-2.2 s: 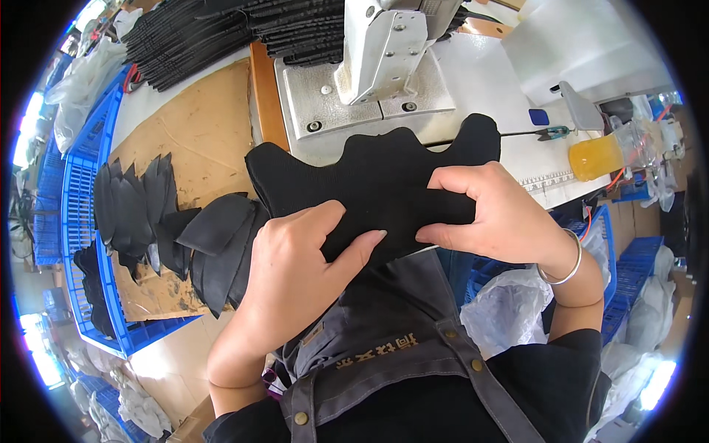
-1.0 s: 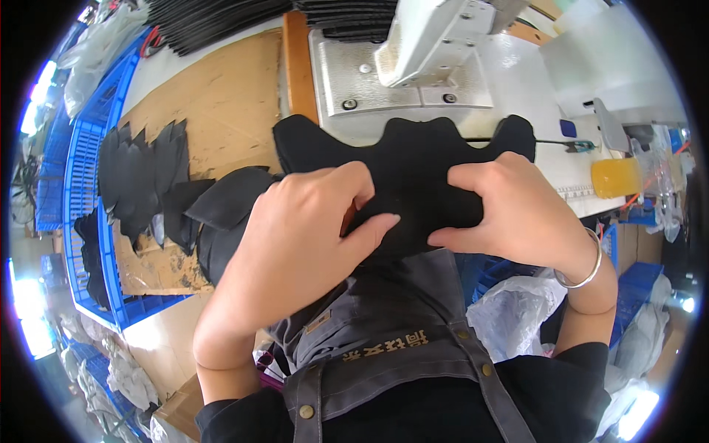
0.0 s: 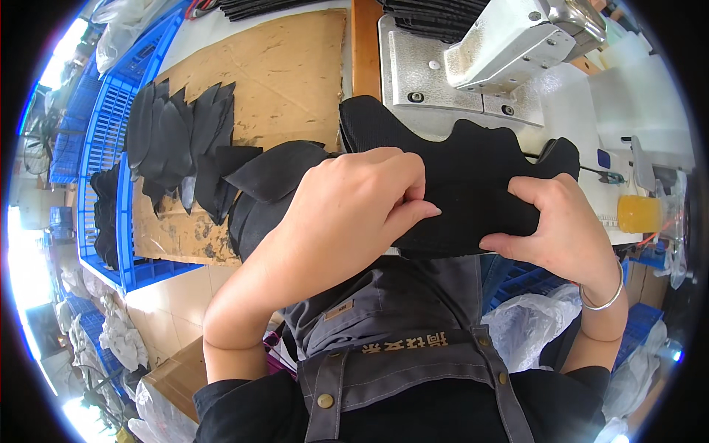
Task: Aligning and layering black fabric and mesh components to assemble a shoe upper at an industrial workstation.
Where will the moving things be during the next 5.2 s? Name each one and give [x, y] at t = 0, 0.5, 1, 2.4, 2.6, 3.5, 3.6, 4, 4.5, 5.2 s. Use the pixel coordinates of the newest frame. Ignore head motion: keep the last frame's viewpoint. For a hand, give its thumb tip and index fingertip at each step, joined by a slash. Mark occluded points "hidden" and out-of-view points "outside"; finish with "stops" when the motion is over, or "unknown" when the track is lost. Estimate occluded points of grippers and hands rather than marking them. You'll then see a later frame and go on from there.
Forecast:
black mesh shoe upper panel: [465, 177] [465, 177] [465, 177] hidden outside outside stops
black leaf-shaped fabric piece: [460, 219] [495, 211] [478, 213] hidden hidden hidden hidden hidden hidden hidden
black leaf-shaped fabric piece: [271, 172] [271, 172] [271, 172] [271, 172] [271, 172] [272, 151] [279, 101] [293, 93] [275, 121] [303, 132]
folded black leaf-shaped fabric piece: [219, 177] [219, 177] [219, 177] [219, 177] [219, 177] [219, 177] [219, 177] [219, 177] [249, 154] [262, 132]
left hand: [422, 211]/[400, 200] [452, 257]/[482, 209] [455, 271]/[488, 223] unknown
right hand: [494, 246]/[537, 211] [498, 234]/[533, 213] [525, 223]/[550, 228] [523, 243]/[528, 193] [507, 239]/[508, 188] [293, 135]/[300, 126] [308, 71]/[326, 66] [321, 72]/[335, 61] [322, 116]/[300, 101] [394, 119]/[370, 108]

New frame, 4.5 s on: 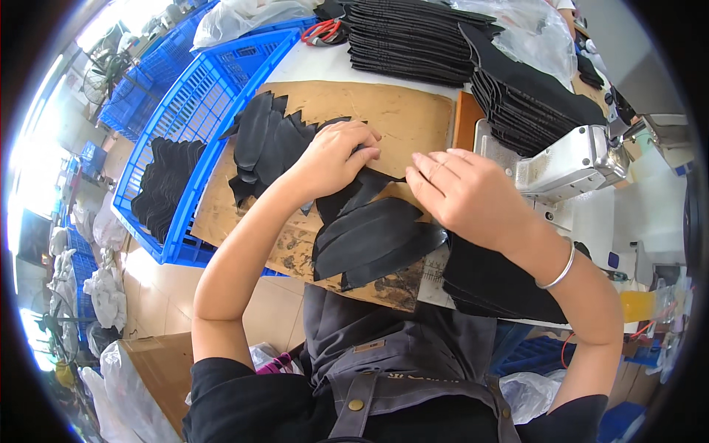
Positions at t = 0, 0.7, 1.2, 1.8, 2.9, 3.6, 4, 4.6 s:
black leaf-shaped fabric piece: [397, 179] [433, 201] [529, 307] [529, 276] [513, 292] [512, 291] [505, 289] [505, 291]
folded black leaf-shaped fabric piece: [352, 194] [369, 181] stops
left hand: [374, 156]/[374, 150] [375, 154]/[372, 145] [529, 284]/[537, 228] [535, 287]/[545, 255] [489, 292]/[484, 266] [489, 292]/[485, 268] [489, 284]/[478, 259] [486, 279]/[471, 262]
right hand: [431, 189]/[421, 173] [490, 211]/[480, 200] [540, 310]/[534, 293] [535, 315]/[533, 287] [523, 310]/[541, 291] [521, 312]/[539, 292] [511, 316]/[537, 289] [514, 316]/[538, 286]

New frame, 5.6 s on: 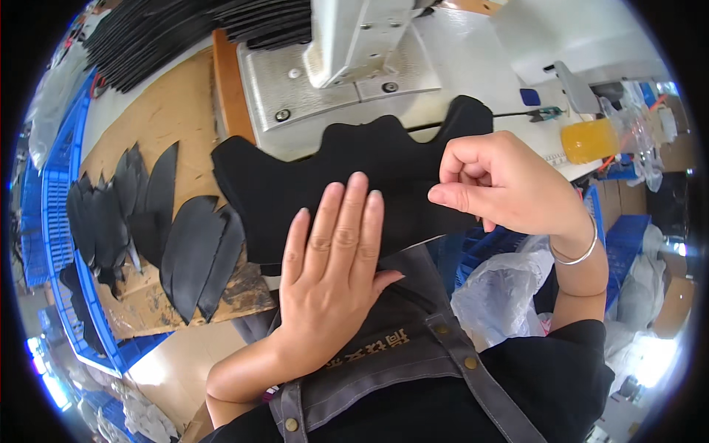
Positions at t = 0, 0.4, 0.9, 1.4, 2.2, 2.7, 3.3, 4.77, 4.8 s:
black mesh shoe upper panel: [360, 168] [360, 168] [360, 168] [360, 168] outside outside stops
black leaf-shaped fabric piece: [390, 210] [406, 203] [404, 206] [376, 212] hidden hidden hidden hidden hidden
left hand: [385, 276]/[372, 194] [382, 275]/[405, 207] [377, 273]/[400, 209] [405, 269]/[399, 191] unknown
right hand: [432, 200]/[459, 200] [440, 208]/[469, 204] [438, 211]/[469, 201] [452, 231]/[440, 184] [473, 208]/[475, 194] outside [514, 10]/outside [232, 222]/[241, 208] [235, 216]/[243, 202]

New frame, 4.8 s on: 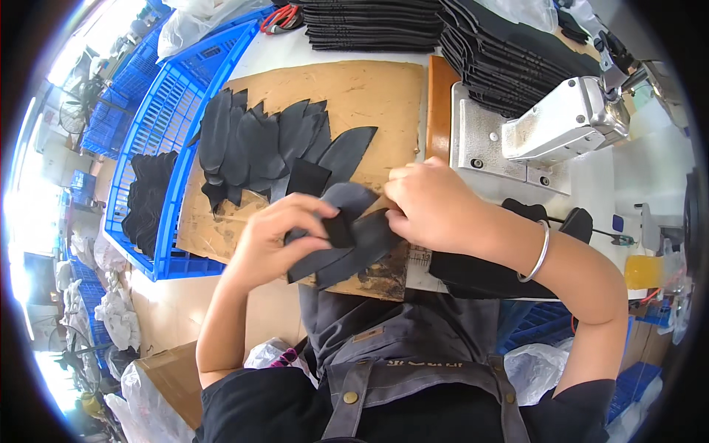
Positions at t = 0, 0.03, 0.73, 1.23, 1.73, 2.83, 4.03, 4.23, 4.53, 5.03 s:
black leaf-shaped fabric piece: [341, 213] [337, 219] [183, 271] [491, 251] [512, 268] [502, 269] [515, 267] [512, 269] [505, 268] [501, 263]
left hand: [323, 244]/[317, 236] [309, 246]/[302, 239] [143, 294]/[150, 272] [462, 256]/[475, 181] [493, 275]/[474, 251] [486, 276]/[469, 251] [478, 317]/[507, 260] [471, 315]/[506, 260] [473, 312]/[514, 274] [482, 309]/[521, 262]
right hand: [392, 216]/[403, 210] [395, 213]/[406, 205] [383, 209]/[386, 194] [517, 279]/[513, 261] [528, 288]/[534, 259] [512, 290]/[532, 257] [530, 285]/[543, 271] [547, 278]/[560, 280] [547, 280]/[558, 281] [537, 301]/[544, 264]

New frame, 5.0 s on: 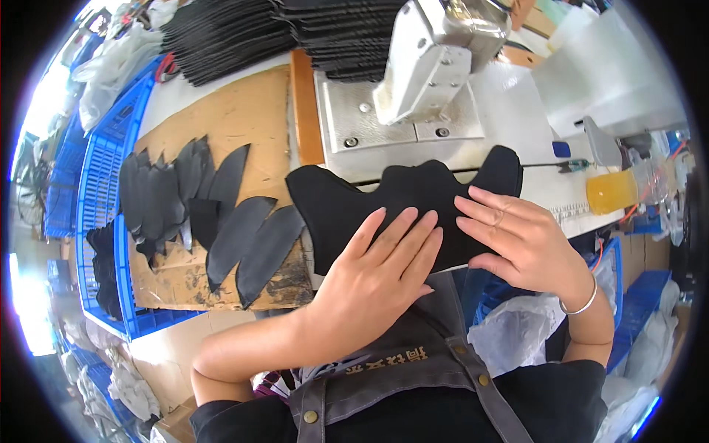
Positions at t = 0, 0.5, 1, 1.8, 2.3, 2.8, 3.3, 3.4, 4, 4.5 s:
black mesh shoe upper panel: [408, 202] [142, 91] outside outside stops
black leaf-shaped fabric piece: [237, 238] [237, 238] [237, 238] [231, 260] [140, 312] [389, 235] [429, 242] stops
left hand: [413, 291]/[435, 231] [111, 151]/[118, 86] [348, 5]/outside [243, 242]/[238, 231] [126, 358]/[125, 330] [344, 251]/[352, 190] [409, 252]/[375, 236] [407, 258]/[374, 237] stops
right hand: [476, 266]/[467, 225] [507, 235]/[520, 189] [459, 240]/[447, 224] [313, 257]/[300, 244] [285, 230]/[252, 209] [432, 259]/[414, 224] [449, 259]/[452, 229] [447, 252]/[450, 223] [446, 260]/[454, 229] [448, 260]/[457, 231]

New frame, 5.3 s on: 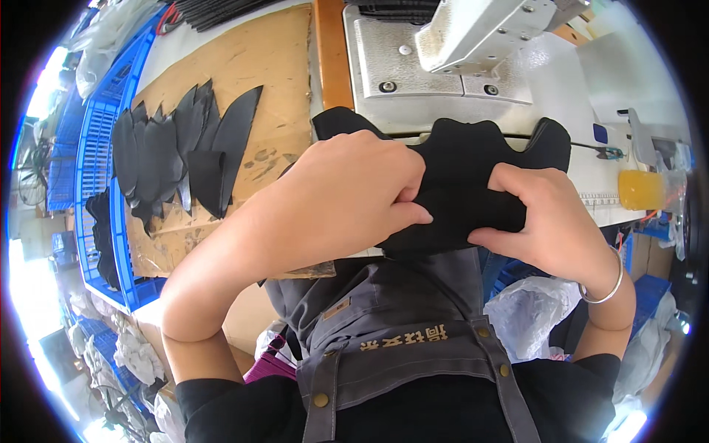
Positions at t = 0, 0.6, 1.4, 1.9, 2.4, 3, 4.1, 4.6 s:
black mesh shoe upper panel: [456, 168] [456, 168] [456, 168] [456, 168] [456, 168] [474, 170] outside outside
black leaf-shaped fabric piece: [454, 216] [442, 216] [463, 209] [462, 209] [457, 216] [474, 202] hidden hidden
left hand: [417, 215]/[387, 200] [396, 236]/[402, 197] [438, 270]/[484, 223] [427, 251]/[479, 221] [423, 263]/[449, 203] [452, 248]/[455, 178] [321, 136]/[288, 108] [307, 204]/[290, 203]
right hand: [484, 240]/[506, 197] [485, 239]/[507, 197] [514, 215]/[536, 212] [510, 214]/[534, 209] [487, 246]/[492, 181] [527, 218]/[528, 189] [523, 228]/[516, 207] [454, 262]/[447, 250]

